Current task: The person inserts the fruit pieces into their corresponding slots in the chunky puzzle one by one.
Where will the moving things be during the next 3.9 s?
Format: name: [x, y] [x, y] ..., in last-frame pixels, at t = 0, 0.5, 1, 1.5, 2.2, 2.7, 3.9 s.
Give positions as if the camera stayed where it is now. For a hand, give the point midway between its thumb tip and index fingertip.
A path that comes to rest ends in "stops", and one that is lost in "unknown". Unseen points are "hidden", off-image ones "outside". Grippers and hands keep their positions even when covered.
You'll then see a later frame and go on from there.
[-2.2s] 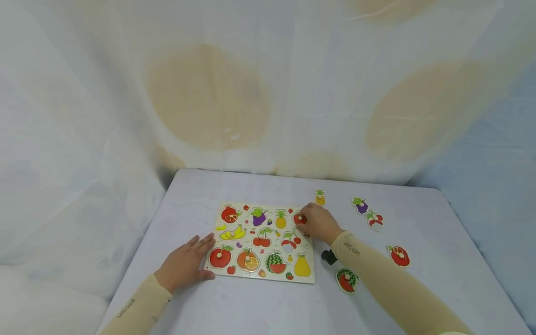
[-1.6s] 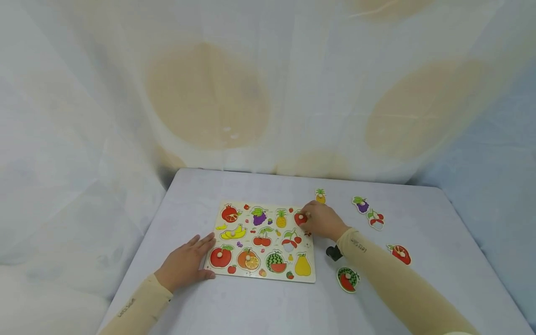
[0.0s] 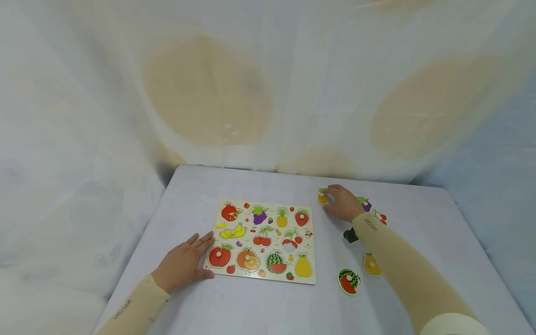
right hand: [325, 199] [323, 198] [323, 199] [324, 199] [324, 199] [324, 199] [314, 206]

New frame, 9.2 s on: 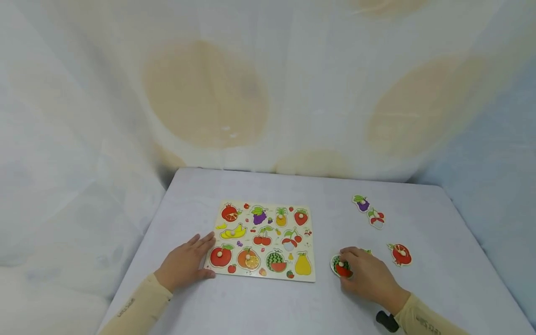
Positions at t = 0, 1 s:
watermelon puzzle piece: [342, 267] [316, 247]
right hand: [340, 270] [314, 252]

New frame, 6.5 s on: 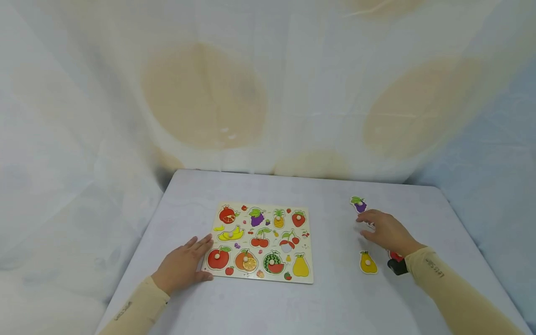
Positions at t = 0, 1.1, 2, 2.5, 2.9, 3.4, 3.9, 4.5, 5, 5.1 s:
red and white lychee puzzle piece: hidden [374, 220] [375, 219] [375, 220] [374, 220] [363, 222] [317, 234] [291, 239] stops
right hand: [360, 228] [374, 221] [375, 222] [374, 223] [376, 224] [362, 225] [316, 237] [291, 244] stops

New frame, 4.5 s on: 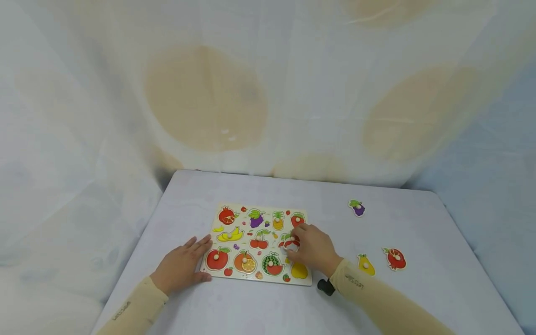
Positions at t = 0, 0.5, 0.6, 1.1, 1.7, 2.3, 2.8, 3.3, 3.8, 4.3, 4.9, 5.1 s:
right hand: [290, 245] [286, 247] [286, 247] [286, 246] [290, 244] [329, 228] [359, 213] stops

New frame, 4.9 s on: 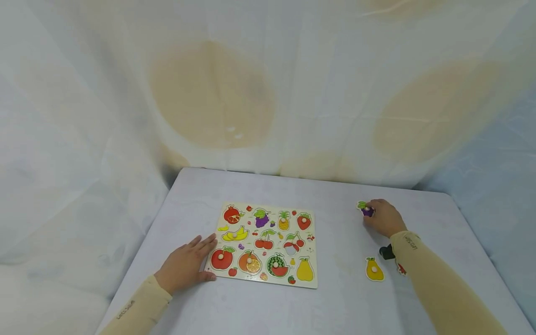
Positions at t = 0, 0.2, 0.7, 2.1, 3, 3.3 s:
purple grape puzzle piece: [366, 209] [366, 209] [366, 210] [343, 208] [291, 212] hidden
right hand: [367, 212] [367, 213] [367, 213] [343, 212] [290, 217] unknown

